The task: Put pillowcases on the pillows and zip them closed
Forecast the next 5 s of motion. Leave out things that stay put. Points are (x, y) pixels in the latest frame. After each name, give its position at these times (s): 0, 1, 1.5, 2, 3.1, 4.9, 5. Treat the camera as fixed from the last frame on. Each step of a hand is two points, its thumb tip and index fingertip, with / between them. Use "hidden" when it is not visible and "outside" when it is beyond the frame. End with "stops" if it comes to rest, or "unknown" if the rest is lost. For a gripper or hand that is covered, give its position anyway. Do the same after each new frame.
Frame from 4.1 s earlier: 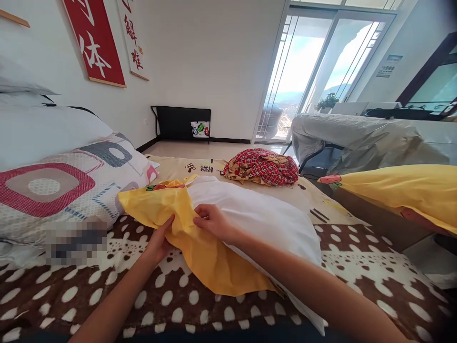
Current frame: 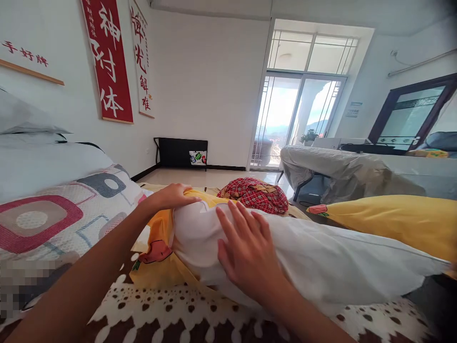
yellow printed pillowcase: (163, 238) (169, 242) (176, 210) (183, 213) (197, 220) (182, 216) (182, 217)
white pillow insert: (293, 255) (278, 246) (279, 250) (284, 259) (282, 267) (283, 265) (284, 270)
left hand: (200, 200)/(196, 194) (179, 192)/(183, 192) (207, 212)/(211, 211) (227, 231)/(229, 227) (158, 196)/(162, 193) unknown
right hand: (216, 236)/(211, 206) (202, 223)/(193, 208) (208, 219)/(207, 213) (218, 184)/(216, 181) (219, 184)/(227, 193) (246, 193)/(251, 202) (244, 195)/(250, 203)

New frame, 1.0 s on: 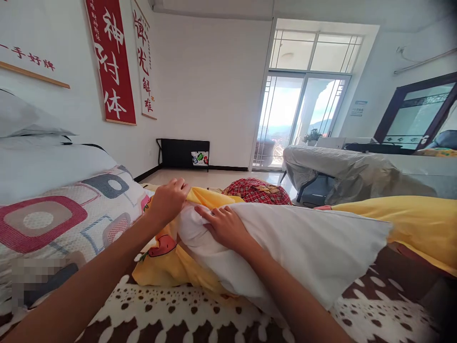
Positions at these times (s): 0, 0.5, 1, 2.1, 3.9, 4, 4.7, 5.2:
yellow printed pillowcase: (171, 243) (179, 211) (186, 214) (200, 221) (184, 216) (185, 218) (183, 219) (182, 220)
white pillow insert: (282, 248) (283, 252) (289, 262) (286, 270) (288, 268) (289, 273) (277, 265) (278, 261)
left hand: (182, 193)/(185, 193) (209, 213)/(213, 212) (230, 233)/(232, 228) (161, 197)/(165, 194) unknown
right hand: (204, 224)/(196, 209) (211, 220)/(209, 214) (221, 185)/(218, 182) (222, 185)/(230, 194) (250, 193)/(254, 203) (247, 196)/(253, 204) (183, 192)/(184, 193) (188, 196)/(190, 203)

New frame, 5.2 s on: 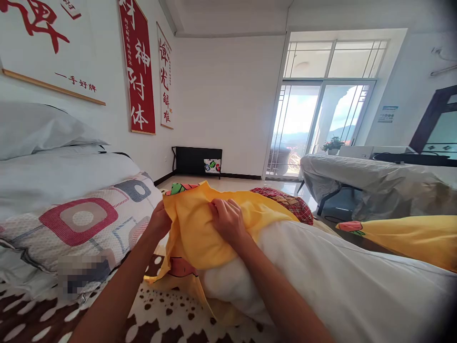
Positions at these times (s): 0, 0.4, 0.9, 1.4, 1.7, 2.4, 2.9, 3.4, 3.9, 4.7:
yellow printed pillowcase: (206, 227) (205, 219) (208, 226) (214, 213) (221, 217) (221, 220) (225, 220) (211, 229) (217, 231) (217, 230)
left hand: (179, 207)/(176, 202) (179, 199)/(181, 200) (180, 199)/(179, 196) (186, 198)/(185, 200) (193, 209)/(192, 200) (189, 206)/(186, 204) (192, 217)/(189, 208) (183, 201)/(181, 193) (191, 200)/(187, 197) (182, 193)/(179, 193)
right hand: (212, 204)/(213, 210) (205, 213)/(209, 212) (211, 216)/(216, 217) (207, 220)/(200, 224) (196, 211)/(192, 209) (190, 217)/(188, 219) (189, 217)/(187, 218) (225, 195)/(225, 197) (239, 200)/(254, 207) (251, 202)/(255, 210)

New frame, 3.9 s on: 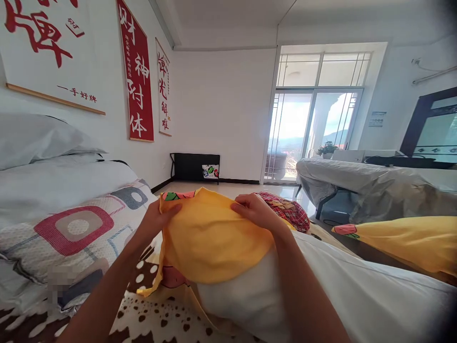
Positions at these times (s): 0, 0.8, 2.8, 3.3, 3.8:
yellow printed pillowcase: (211, 236) (210, 236) (201, 222) (193, 259) (184, 297)
white pillow insert: (300, 286) (297, 286) (290, 245) (267, 273) (263, 277)
left hand: (185, 207)/(182, 204) (176, 200)/(173, 200) unknown
right hand: (232, 205)/(246, 212) (244, 208)/(248, 215) (269, 191)/(269, 190) (207, 262)/(206, 251) (215, 257)/(213, 244)

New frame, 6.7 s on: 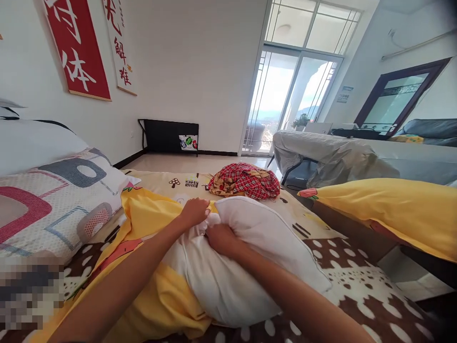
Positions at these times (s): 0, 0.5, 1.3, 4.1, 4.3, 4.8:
yellow printed pillowcase: (146, 272) (143, 278) hidden (147, 260) (146, 258) (135, 253)
white pillow insert: (239, 257) (233, 259) (210, 230) (225, 245) (225, 247) (228, 252)
left hand: (205, 214)/(205, 214) (160, 247)/(164, 238) unknown
right hand: (208, 234)/(212, 237) (252, 260)/(241, 232) (245, 247)/(233, 229) (248, 226)/(250, 212) (220, 218)/(217, 201) (196, 239)/(194, 235)

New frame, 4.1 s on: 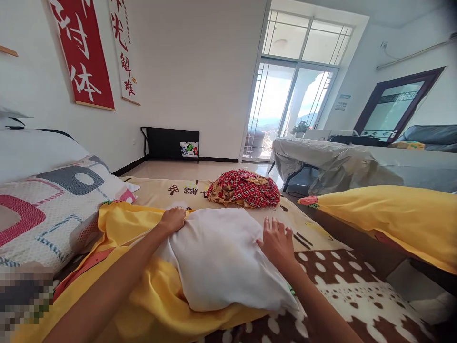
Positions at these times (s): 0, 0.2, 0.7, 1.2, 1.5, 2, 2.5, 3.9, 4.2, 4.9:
yellow printed pillowcase: (139, 272) (138, 269) (127, 263) (129, 270) (128, 271) (132, 270) (134, 282) (129, 285) (182, 232) (203, 218)
white pillow insert: (221, 255) (221, 258) (224, 264) (224, 272) (223, 270) (220, 270) (215, 267) hidden (169, 145) (201, 257)
left hand: (187, 219)/(184, 220) (184, 221)/(182, 224) (193, 216)/(193, 215) (200, 215)/(199, 214) (196, 220)/(191, 222) (205, 221)/(205, 220) (179, 235)/(182, 240) (163, 318)/(176, 272) (195, 224)/(192, 208) (171, 302)/(183, 286)
right hand: (246, 236)/(247, 220) (216, 227)/(214, 209) (191, 249)/(189, 244) (187, 248)/(181, 245) (199, 235)/(201, 225) (198, 240)/(198, 240) (196, 228)/(195, 218) unknown

